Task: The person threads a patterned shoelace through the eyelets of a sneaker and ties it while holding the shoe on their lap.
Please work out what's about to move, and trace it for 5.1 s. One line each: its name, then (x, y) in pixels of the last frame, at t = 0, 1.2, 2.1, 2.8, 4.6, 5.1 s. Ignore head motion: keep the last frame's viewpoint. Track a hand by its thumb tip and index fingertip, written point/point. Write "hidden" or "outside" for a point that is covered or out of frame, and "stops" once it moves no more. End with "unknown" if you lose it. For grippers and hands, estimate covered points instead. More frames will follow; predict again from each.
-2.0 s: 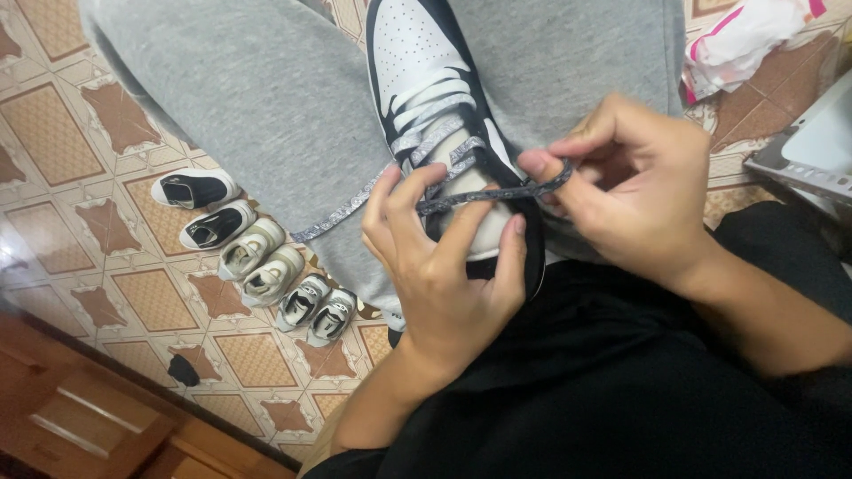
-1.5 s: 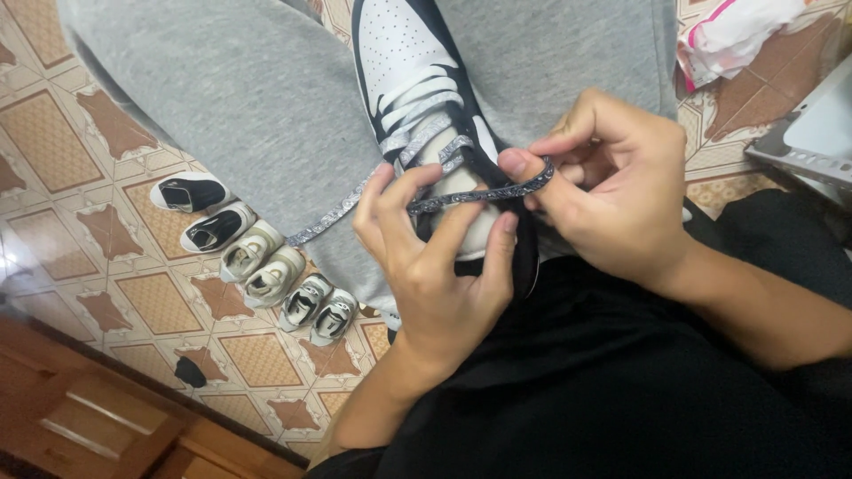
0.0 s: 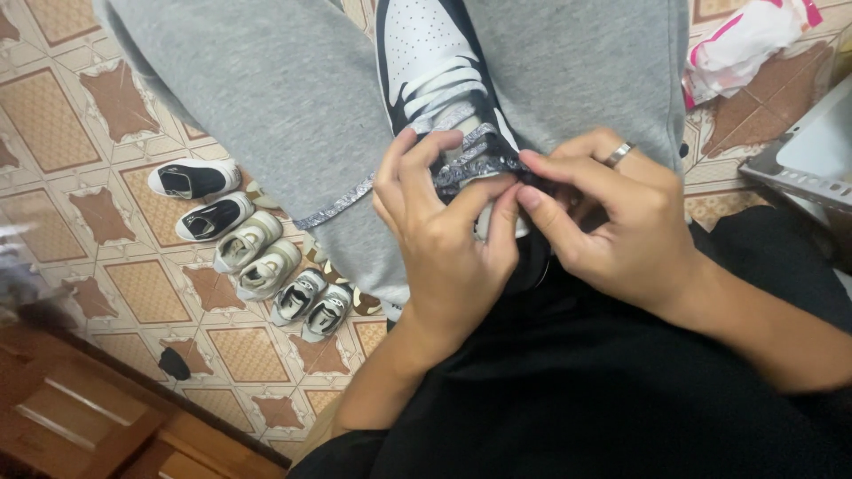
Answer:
black and white sneaker: (453, 120) (453, 129) (438, 149) (444, 166) (416, 146) (416, 146)
patterned shoelace: (469, 168) (468, 159) (448, 172) (439, 164) (317, 80) (367, 131)
left hand: (512, 186)/(512, 186) (411, 363)/(404, 384) (343, 283)/(356, 252) (415, 184)/(405, 196) (217, 104)/(282, 143) (0, 202)/(117, 224)
right hand: (523, 189)/(526, 156) (534, 172)/(526, 153) (505, 210)/(498, 176) (462, 154)/(454, 136) unknown

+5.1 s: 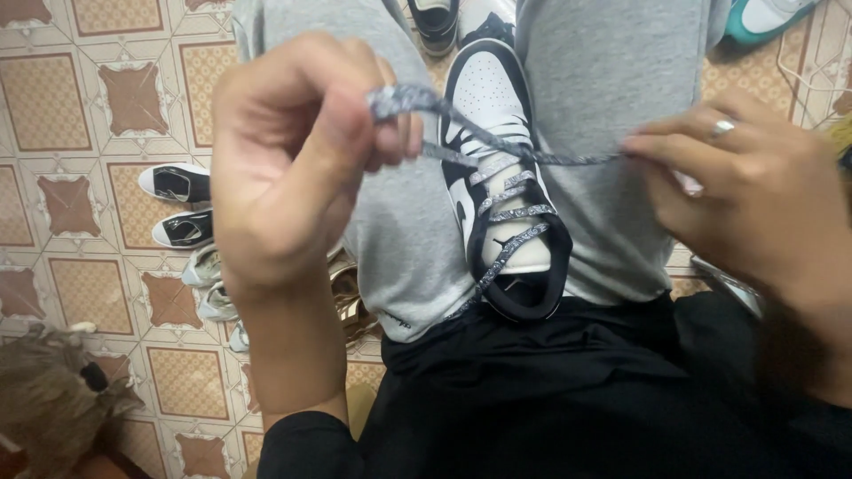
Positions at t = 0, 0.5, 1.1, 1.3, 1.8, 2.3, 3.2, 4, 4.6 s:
black and white sneaker: (502, 180) (502, 180) (502, 180) (502, 180) (535, 144) (535, 152) (508, 154) (514, 161) (502, 159)
patterned shoelace: (486, 140) (500, 233) (489, 201) (487, 203) (504, 178) stops
left hand: (363, 99)/(386, 143) (319, 293)/(364, 312) (399, 203)/(379, 207) (514, 221)/(507, 214) (512, 197)/(516, 191) (510, 197)/(517, 188) (511, 205)/(519, 187) (510, 201)/(520, 190) (516, 209)/(517, 182)
right hand: (632, 151)/(624, 150) (575, 145)/(575, 140) (547, 170)/(561, 177) (546, 162)/(563, 172) (543, 173)/(559, 185) (542, 173)/(561, 192) (546, 176)/(568, 194) (530, 178)/(557, 184) (543, 174)/(546, 169)

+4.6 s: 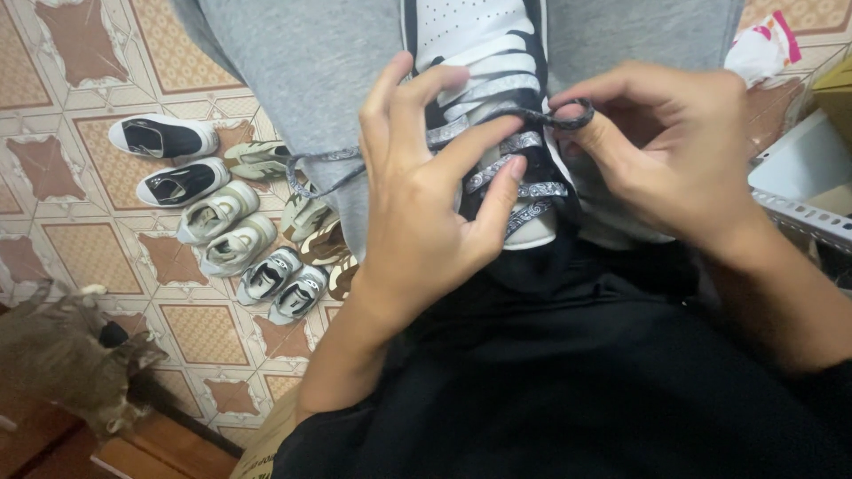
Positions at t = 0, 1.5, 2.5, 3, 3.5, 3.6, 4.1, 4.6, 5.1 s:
black and white sneaker: (490, 104) (491, 105) (505, 106) (504, 100) (510, 104) (508, 101) (505, 99) (509, 103) (512, 101)
patterned shoelace: (503, 114) (513, 128) (520, 137) (524, 138) (525, 129) (521, 128) (517, 127) (531, 118) (533, 112)
left hand: (517, 160)/(518, 124) (517, 165)/(507, 144) (503, 165)/(483, 169) (517, 153)/(501, 151) (506, 142)/(493, 154) (504, 147)/(490, 158) (499, 147)/(481, 161) (524, 136)/(511, 111) (517, 137)/(505, 153)
right hand: (552, 110)/(555, 102) (538, 185)/(540, 125) (535, 214)/(535, 130) (551, 195)/(543, 124) (562, 173)/(537, 112) (561, 175)/(533, 114) (559, 166)/(529, 108) (561, 168)/(558, 87) (571, 172)/(560, 72)

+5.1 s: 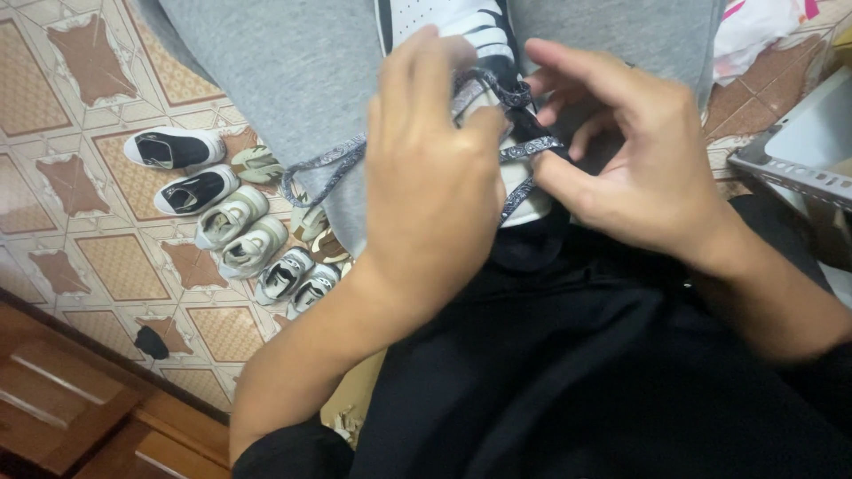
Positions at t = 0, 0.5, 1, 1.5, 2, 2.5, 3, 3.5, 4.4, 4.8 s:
black and white sneaker: (479, 82) (489, 81) (481, 66) (450, 70) (452, 78) (454, 89) (453, 87) (448, 97) (427, 119) (436, 123)
patterned shoelace: (498, 93) (516, 96) (480, 78) (443, 76) (446, 78) (448, 102) (440, 116) (429, 126) (410, 136) (424, 117)
left hand: (484, 120)/(472, 138) (485, 115)/(497, 148) (539, 103)/(498, 138) (455, 112)/(467, 126) (415, 152)/(424, 136) (399, 195)/(414, 178) (401, 228)/(395, 254) (399, 235)/(392, 235) (442, 235)/(441, 250) (459, 262)/(442, 246)
right hand: (550, 152)/(527, 47) (557, 155)/(533, 52) (534, 138)/(535, 54) (512, 136)/(498, 72) (501, 141)/(474, 78) (499, 133)/(472, 75) (504, 131)/(472, 77) (503, 134)/(472, 74) (460, 105)/(438, 98) (509, 58)/(487, 47)

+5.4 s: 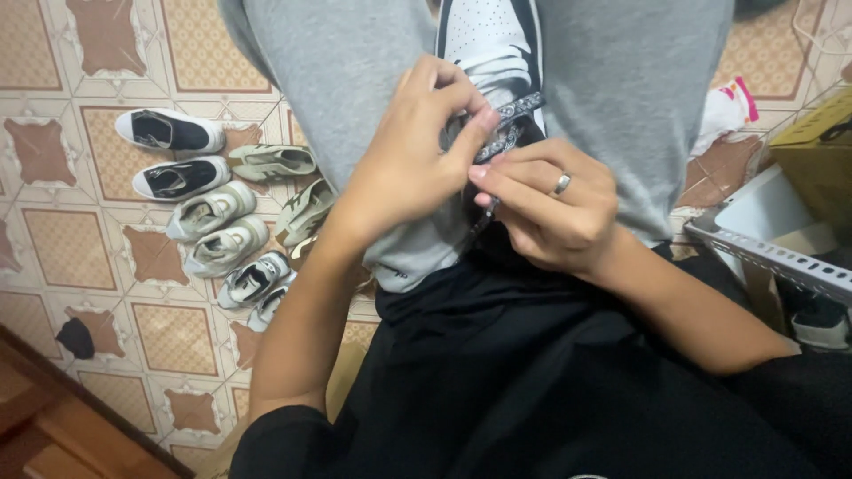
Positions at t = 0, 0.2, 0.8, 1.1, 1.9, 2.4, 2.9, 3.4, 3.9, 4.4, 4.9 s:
black and white sneaker: (503, 109) (495, 111) (477, 140) (491, 150) (525, 136) (547, 151) (527, 155) (526, 161) (524, 159) (517, 164) (519, 167)
patterned shoelace: (506, 122) (505, 114) (477, 161) (486, 169) (535, 131) (562, 149) (541, 156) (547, 156) (542, 152) (533, 152) (543, 155)
left hand: (491, 118)/(484, 130) (498, 92)/(468, 137) (507, 27)/(484, 95) (504, 43)/(486, 101) (501, 238)/(511, 213) (540, 263)/(543, 196) (568, 226)/(562, 257) (563, 234)/(559, 275) (563, 233)/(557, 275) (556, 236)/(554, 283) (580, 240)/(574, 248)
right hand: (484, 185)/(473, 174) (479, 187)/(467, 174) (463, 240)/(449, 218) (473, 307)/(458, 278) (719, 117)/(688, 85) (728, 171)/(728, 136) (590, 180)/(573, 156) (593, 147)/(592, 152) (602, 153)/(634, 162) (585, 143)/(624, 154) (587, 160)/(609, 149)

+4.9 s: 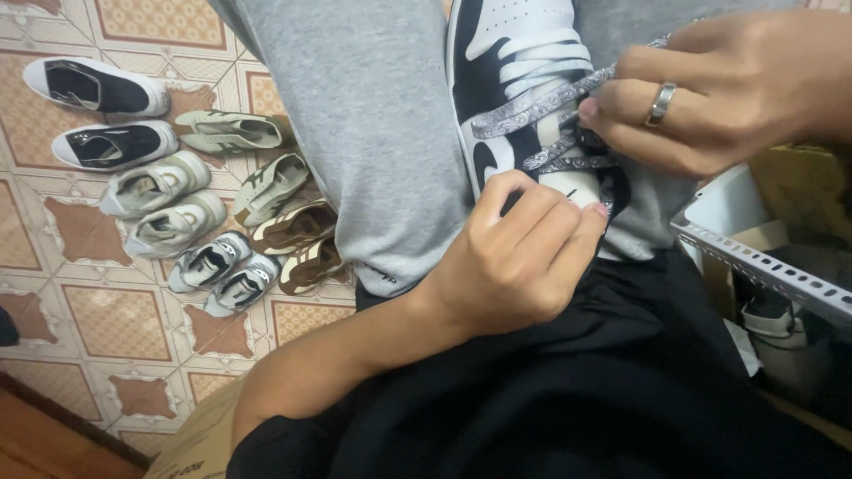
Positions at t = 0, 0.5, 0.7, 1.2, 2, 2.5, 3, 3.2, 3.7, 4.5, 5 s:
black and white sneaker: (532, 113) (532, 111) (532, 112) (550, 125) (545, 119) (548, 117) (551, 123) (545, 119) (546, 121) (531, 119) (521, 109)
patterned shoelace: (549, 106) (553, 108) (551, 116) (571, 122) (573, 137) (576, 141) (571, 142) (586, 132) (557, 140) (529, 137) (515, 117)
left hand: (600, 203)/(589, 212) (615, 221)/(605, 228) (620, 225)/(603, 234) (638, 252)/(635, 251) (619, 276)/(602, 270) (557, 188)/(557, 162) (553, 195)/(550, 157) (557, 206)/(575, 152) (519, 160)/(504, 182) (484, 172)/(485, 190) (505, 153)/(503, 159)
right hand: (600, 112)/(623, 102) (603, 121)/(608, 110) (611, 122)/(602, 114) (608, 135)/(616, 114) (596, 148)/(604, 145) (601, 170)/(591, 152) (578, 157)/(598, 155) (595, 151)/(607, 154) (557, 155)/(591, 165) (548, 155)/(568, 157) (551, 136)/(546, 143)

